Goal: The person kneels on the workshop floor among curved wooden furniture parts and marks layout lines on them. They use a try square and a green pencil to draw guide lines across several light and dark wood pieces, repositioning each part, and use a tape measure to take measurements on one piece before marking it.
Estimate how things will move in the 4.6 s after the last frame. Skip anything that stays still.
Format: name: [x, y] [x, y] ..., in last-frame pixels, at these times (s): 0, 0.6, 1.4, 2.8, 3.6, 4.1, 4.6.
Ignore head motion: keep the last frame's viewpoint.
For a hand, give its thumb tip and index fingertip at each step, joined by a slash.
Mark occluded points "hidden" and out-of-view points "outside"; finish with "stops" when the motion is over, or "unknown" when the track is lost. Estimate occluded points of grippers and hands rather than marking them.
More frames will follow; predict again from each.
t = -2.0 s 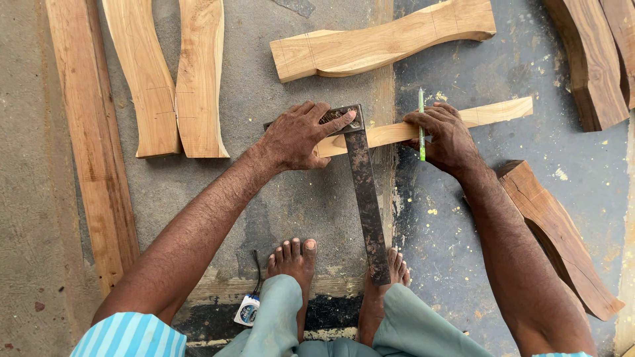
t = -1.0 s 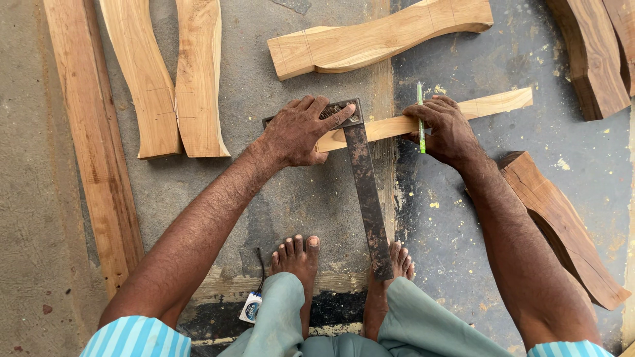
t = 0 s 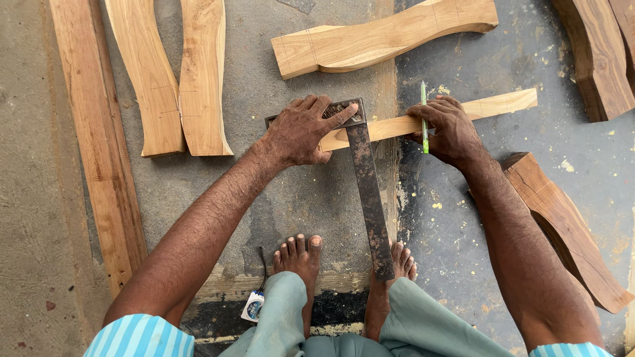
metal try square: [364, 174] [363, 173] [362, 141] [275, 174] [288, 194] [315, 74] [360, 135]
green pencil: [425, 118] [437, 113] [354, 176] [423, 101] [429, 134] [463, 139] [401, 170]
light curved wooden leg with dark knot: [409, 124] [413, 124] [418, 126] [412, 119] [419, 125] stops
left hand: [327, 161]/[355, 109] [327, 162]/[355, 110] [334, 173]/[358, 117] [238, 144]/[223, 97] [253, 156]/[245, 116] [264, 125]/[247, 110] [340, 205]/[353, 184]
right hand: [408, 138]/[406, 111] [417, 123]/[417, 96] [349, 172]/[352, 157] [408, 119]/[409, 105] [422, 142]/[419, 131] [430, 138]/[444, 134] [386, 170]/[391, 156]

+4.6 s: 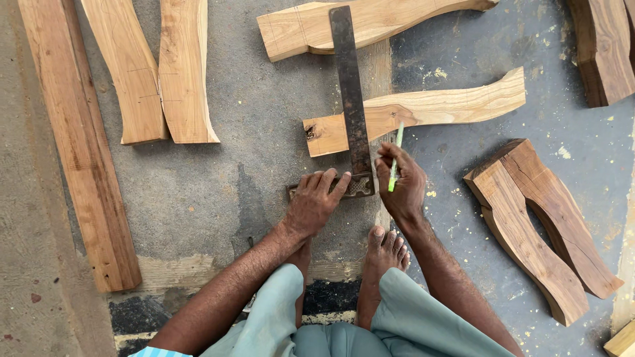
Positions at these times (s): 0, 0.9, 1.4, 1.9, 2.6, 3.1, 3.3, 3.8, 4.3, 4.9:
metal try square: [354, 121] [354, 94] [357, 94] [356, 94] [354, 94] [355, 97] [355, 99] [356, 101] [356, 101] [357, 96]
green pencil: [396, 157] [394, 144] [389, 143] [389, 142] [385, 150] [387, 157] [387, 160] [390, 163] [390, 164] [405, 160]
left hand: [333, 193]/[346, 172] [326, 184]/[330, 148] [325, 184]/[329, 149] [324, 183]/[329, 149] [321, 182]/[326, 150] [321, 187]/[325, 154] [320, 188]/[326, 156] [332, 191]/[332, 158] [332, 191]/[332, 158] [332, 185]/[332, 153]
right hand: [380, 157]/[386, 142] [391, 145]/[377, 134] [373, 149]/[367, 141] [370, 147]/[366, 139] [361, 178]/[367, 133] [362, 181]/[368, 142] [363, 184]/[369, 144] [363, 184]/[369, 148] [362, 184]/[369, 147] [385, 150]/[379, 140]

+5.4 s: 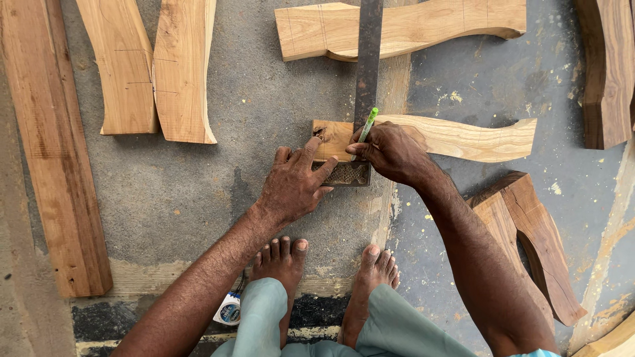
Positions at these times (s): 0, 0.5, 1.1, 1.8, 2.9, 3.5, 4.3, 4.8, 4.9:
metal try square: [366, 97] [367, 99] [353, 109] [178, 208] [163, 201] stops
green pencil: [367, 127] [357, 123] [479, 110] [433, 136] [388, 144] [451, 139] [433, 88] [400, 177] [402, 175]
light curved wooden leg with dark knot: [427, 135] [428, 136] [423, 133] [423, 133] [423, 133] [423, 133] [407, 78] [373, 162] [373, 161]
light curved wooden leg: [402, 29] [402, 29] [402, 29] [402, 29] [402, 29] [402, 29] [403, 29] [382, 119] [384, 118]
left hand: [328, 193]/[332, 160] [329, 192]/[333, 160] [323, 201]/[321, 168] [221, 273]/[196, 253] [323, 278]/[315, 267] [320, 187]/[304, 136] [328, 62]/outside [286, 134]/[293, 82] [286, 130]/[285, 82]
right hand: [348, 150]/[358, 150] [345, 140]/[357, 148] [452, 98]/[442, 93] [422, 129]/[409, 120] [366, 142]/[365, 135] [423, 164]/[446, 116] [403, 100]/[423, 58] [377, 185]/[395, 152] [379, 186]/[400, 150]

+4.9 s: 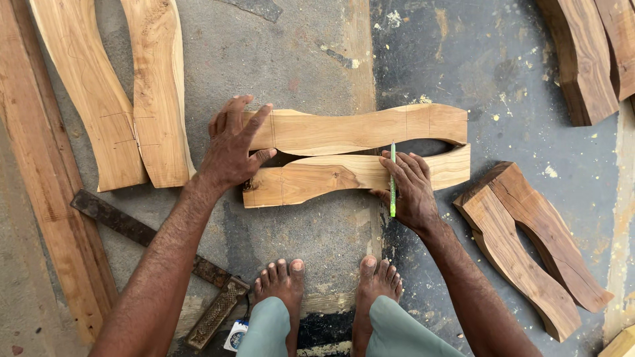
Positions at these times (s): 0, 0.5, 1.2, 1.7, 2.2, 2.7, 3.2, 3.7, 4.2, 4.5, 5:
green pencil: [393, 180] [420, 174] [416, 81] [412, 84] [412, 83] [413, 82] [434, 89] [480, 130] [452, 127] [444, 122] [345, 180]
light curved wooden leg with dark knot: [359, 172] [363, 172] [353, 78] stops
light curved wooden leg: [359, 131] [355, 132] [355, 132] [355, 132] [354, 134] [355, 134] [356, 132] [348, 130] [344, 132] [348, 128] [310, 169]
left hand: [274, 154]/[265, 111] [274, 203]/[254, 157] [245, 83]/[236, 54] [228, 91]/[216, 69] [257, 128]/[220, 105] [258, 130]/[221, 107] [263, 130]/[227, 103] [253, 138]/[213, 109] [247, 138]/[206, 110] [252, 131]/[215, 102] [306, 174]/[310, 155]
right hand: [373, 194]/[386, 156] [399, 188]/[412, 151] [388, 93]/[398, 57] [383, 99]/[399, 57] [383, 100]/[401, 60] [383, 97]/[401, 61] [399, 120]/[423, 68] [453, 118]/[474, 99] [413, 146]/[451, 108] [407, 154]/[437, 101] [328, 201]/[337, 163]

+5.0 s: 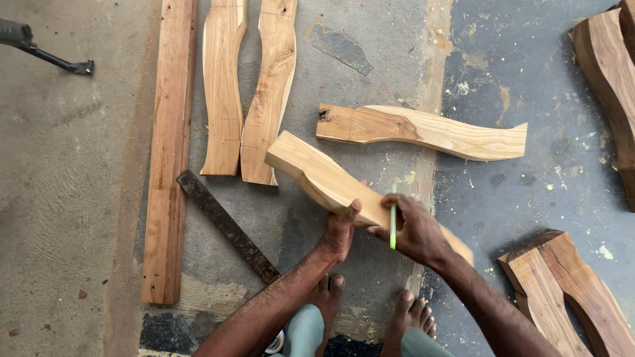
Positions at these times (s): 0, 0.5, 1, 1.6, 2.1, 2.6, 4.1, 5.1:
green pencil: [393, 218] [463, 159] [428, 226] [406, 224] [425, 231] [450, 225] [388, 197] outside
light curved wooden leg with dark knot: [422, 129] [427, 147] [405, 183] [364, 225] [398, 185] [419, 184] [322, 78] [329, 146]
light curved wooden leg: [362, 201] [333, 215] [344, 202] [382, 190] [367, 178] [368, 179] [279, 79] [287, 128]
dark striped curved wooden leg: [544, 312] [544, 312] [544, 312] [544, 312] [544, 312] [544, 312] [544, 312] outside
left hand: [360, 204]/[363, 191] [319, 178]/[328, 176] [330, 164]/[343, 168] [383, 142]/[355, 139] [421, 151]/[372, 141] [390, 179]/[352, 141] [344, 132]/[346, 99] [486, 266]/[512, 209]
right hand: [374, 234]/[387, 202] [434, 182]/[461, 147] [394, 220]/[422, 214] [379, 222]/[378, 222] [412, 218]/[407, 210] [423, 223]/[422, 206] [363, 186]/[375, 179] outside

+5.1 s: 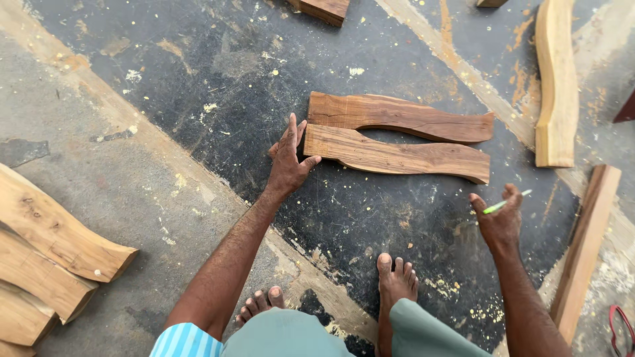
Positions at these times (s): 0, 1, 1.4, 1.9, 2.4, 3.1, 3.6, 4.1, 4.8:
green pencil: [506, 202] [468, 201] [474, 206] [479, 214] [425, 135] [481, 196] [487, 248] stops
dark striped curved wooden leg: [397, 158] [377, 166] [373, 171] [372, 181] [377, 184] [390, 206] [394, 212] stops
dark reddish curved wooden leg with crack: [400, 114] [400, 114] [400, 114] [400, 114] [392, 125] [403, 158] stops
left hand: [327, 155]/[291, 104] [285, 172]/[254, 124] [284, 178]/[254, 131] [283, 188]/[248, 147] [291, 159]/[266, 132] [316, 190]/[278, 152] [319, 210]/[286, 160] stops
right hand: [471, 195]/[507, 183] [448, 195]/[462, 184] [453, 200]/[467, 188] [451, 210]/[473, 194] [397, 141]/[422, 117] [460, 186]/[476, 185] [458, 244]/[486, 229] [468, 236]/[484, 228] [468, 237]/[482, 229]

